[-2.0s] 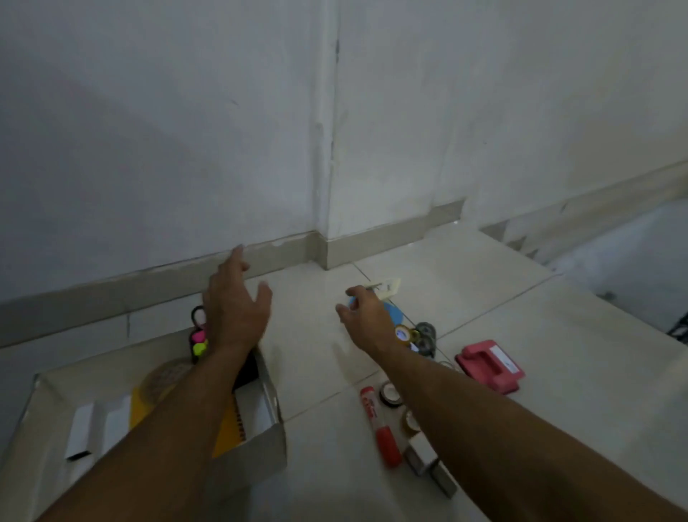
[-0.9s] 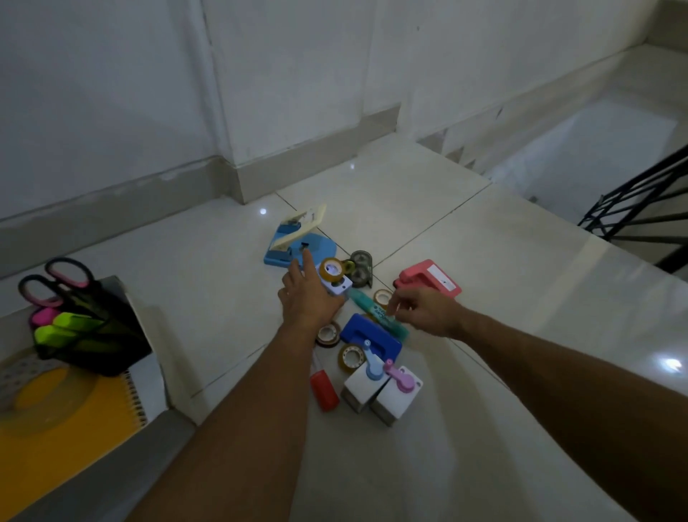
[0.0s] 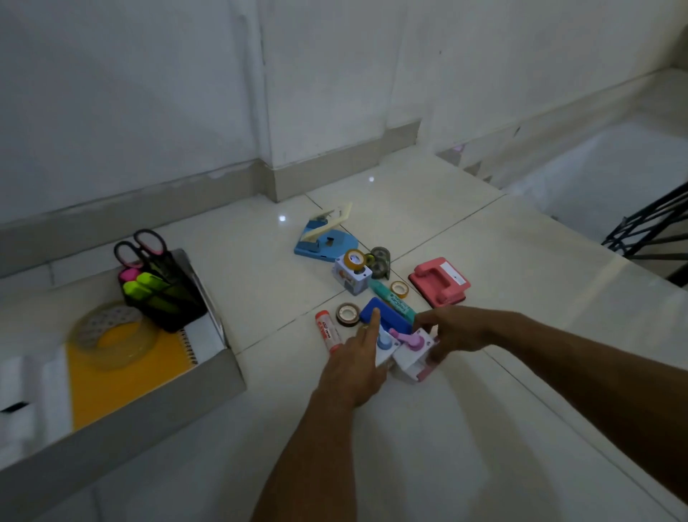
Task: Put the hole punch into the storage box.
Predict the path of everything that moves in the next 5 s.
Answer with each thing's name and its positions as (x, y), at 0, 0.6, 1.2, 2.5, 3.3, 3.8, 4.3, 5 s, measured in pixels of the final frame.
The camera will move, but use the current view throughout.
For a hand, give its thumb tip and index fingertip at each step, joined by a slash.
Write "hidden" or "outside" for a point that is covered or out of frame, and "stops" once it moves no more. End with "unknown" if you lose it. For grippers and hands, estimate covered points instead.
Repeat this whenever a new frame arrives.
pink and white crank pencil sharpener: (416, 354) (314, 226) outside outside outside outside outside (10, 429)
blue and white crank pencil sharpener: (384, 347) (286, 256) outside outside outside outside outside outside
left hand: (392, 370)/(374, 309) (285, 256)/(242, 238) outside outside outside outside outside outside
right hand: (424, 355)/(407, 333) (312, 229)/(307, 211) outside (14, 446)/outside (4, 421)/outside outside outside outside

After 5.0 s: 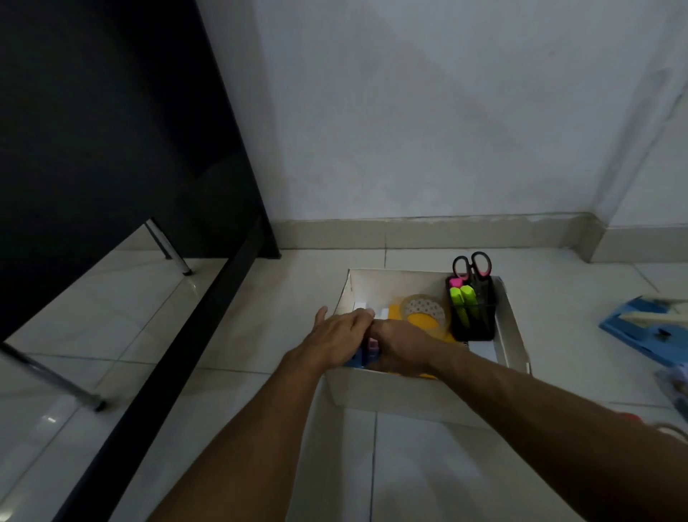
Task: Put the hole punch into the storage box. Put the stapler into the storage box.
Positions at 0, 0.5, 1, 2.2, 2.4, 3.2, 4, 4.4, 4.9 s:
left hand: (362, 309)/(372, 321) (374, 300)/(379, 309) (377, 298)/(379, 323) (371, 319)/(378, 307) (418, 284)/(425, 273) (675, 345)/(681, 319) (681, 337)/(680, 304) outside outside
right hand: (360, 361)/(351, 333) (356, 358)/(351, 339) (358, 358)/(350, 338) (396, 339)/(396, 315) (433, 290)/(433, 277) outside outside outside outside

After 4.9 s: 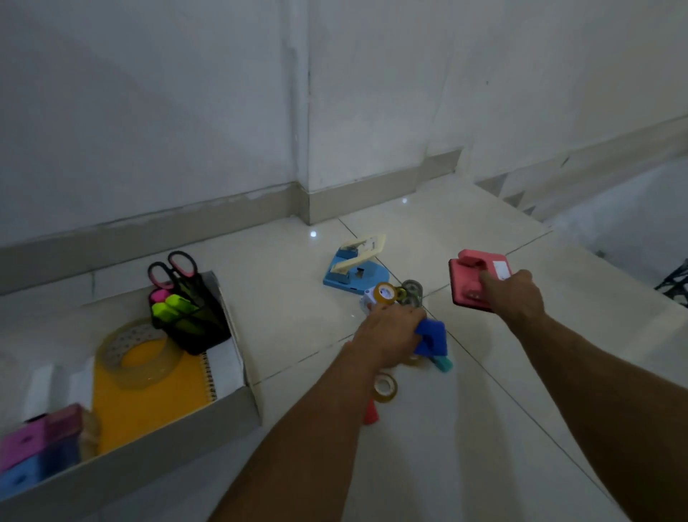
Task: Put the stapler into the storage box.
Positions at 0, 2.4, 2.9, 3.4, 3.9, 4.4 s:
red hole punch: (479, 280) (50, 381) (71, 385) stops
dark blue hole punch: (429, 337) outside outside (52, 366) (52, 364) (41, 377)
left hand: (417, 329)/(418, 320) outside outside outside/(9, 362) outside outside
right hand: (483, 273)/(510, 280) (34, 381)/(56, 360) (17, 302)/(38, 312) (50, 361)/(51, 362) (58, 359)/(59, 354) (40, 368)/(40, 350)

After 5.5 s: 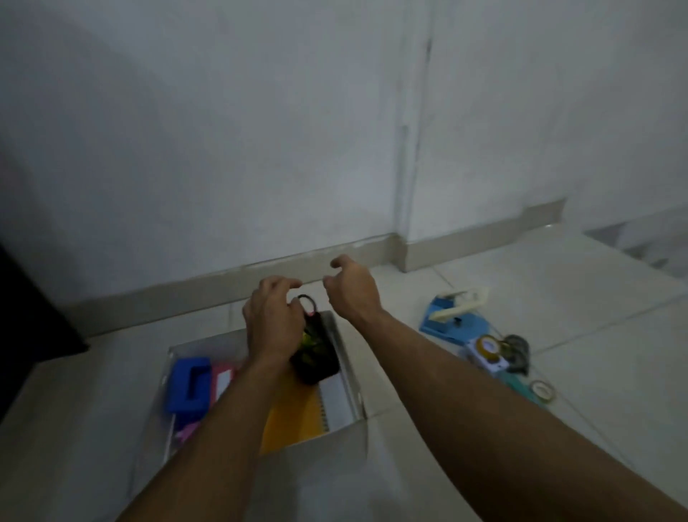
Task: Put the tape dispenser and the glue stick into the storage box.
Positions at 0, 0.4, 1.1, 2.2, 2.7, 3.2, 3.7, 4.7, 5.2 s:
lavender crank pencil sharpener: (485, 358) (485, 358) (485, 358) (485, 355) (473, 310) (329, 287) (256, 396) (258, 421) (260, 433)
small yellow tape roll: (489, 347) (489, 347) (489, 347) (437, 360) (442, 379) stops
left hand: (292, 300)/(298, 283) (433, 309)/(434, 291) (455, 369)/(459, 343) (433, 355)/(431, 349) (424, 337)/(416, 323) (300, 278)/(302, 274) (240, 377)/(247, 376) (284, 308)/(272, 285) (422, 336)/(430, 316)
right hand: (327, 277)/(333, 264) (503, 316)/(506, 305) (497, 373)/(510, 360) (480, 368)/(496, 350) (470, 322)/(486, 315) (332, 294)/(348, 277) (257, 393)/(260, 399) (295, 353)/(299, 366) (459, 344)/(461, 352)

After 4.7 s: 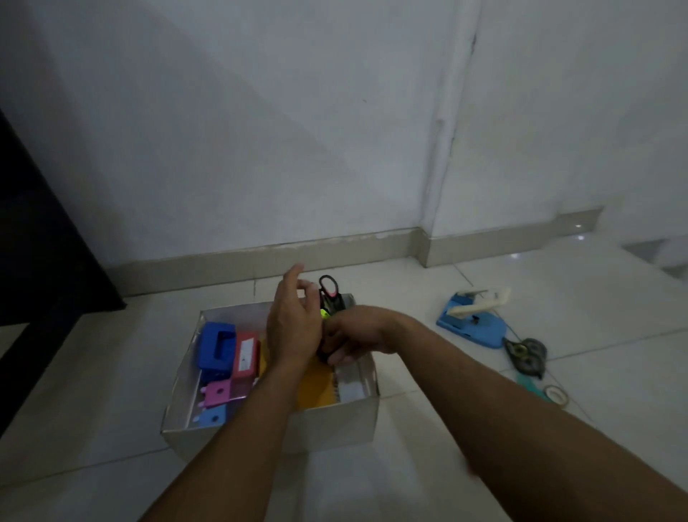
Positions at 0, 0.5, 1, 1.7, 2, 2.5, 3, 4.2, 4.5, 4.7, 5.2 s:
red glue stick: (469, 438) (469, 438) (473, 454) (448, 393) (452, 360) (448, 356) (430, 359) (285, 299) (297, 292) (313, 292) (325, 300)
gray correction tape dispenser: (525, 354) (525, 354) (525, 354) (525, 354) (525, 354) (524, 350) (520, 348) (333, 352) (325, 369) (335, 367) hidden
left hand: (311, 282)/(301, 260) (439, 325)/(450, 306) (490, 415)/(453, 380) (466, 374)/(441, 368) (457, 355)/(447, 360) (456, 357)/(445, 358) (439, 361)/(431, 362) (291, 274)/(278, 272) (298, 271)/(288, 272) (315, 276)/(304, 273) (334, 293)/(318, 289)
right hand: (317, 327)/(319, 340) (475, 337)/(477, 346) (554, 395)/(559, 392) (538, 385)/(542, 373) (531, 378)/(534, 370) (514, 351)/(542, 351) (510, 347)/(534, 350) (332, 341)/(325, 317) (318, 356)/(302, 326) (327, 354)/(309, 324) (329, 377)/(323, 357)

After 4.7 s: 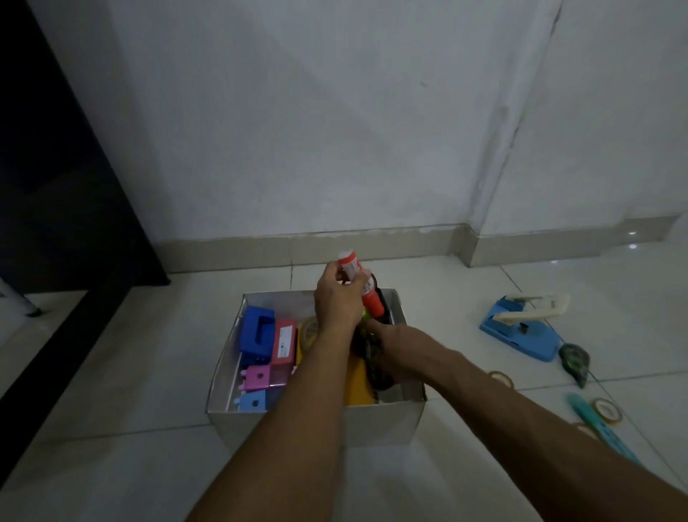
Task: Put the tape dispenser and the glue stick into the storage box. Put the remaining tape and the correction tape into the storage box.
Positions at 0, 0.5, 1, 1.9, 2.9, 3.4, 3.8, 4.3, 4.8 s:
red glue stick: (361, 284) (370, 293) (380, 298) (375, 311) (372, 305) (392, 304) (394, 304) (384, 306) (384, 306)
gray correction tape dispenser: (376, 364) hidden hidden (384, 388) (384, 388) (384, 388) (384, 388) (384, 388) hidden
left hand: (364, 268)/(351, 264) (380, 287)/(362, 281) (391, 310)/(363, 285) (344, 271)/(320, 264) (321, 338)/(305, 318) (354, 348)/(320, 298) (355, 354)/(322, 299) (333, 345)/(317, 300) (454, 259)/(451, 233)
right hand: (371, 350)/(353, 317) (370, 374)/(363, 351) (376, 362)/(372, 351) (402, 318)/(400, 317) (360, 333)/(368, 272) (379, 324)/(387, 263) (379, 327)/(390, 265) (400, 325)/(416, 267) (510, 318)/(518, 311)

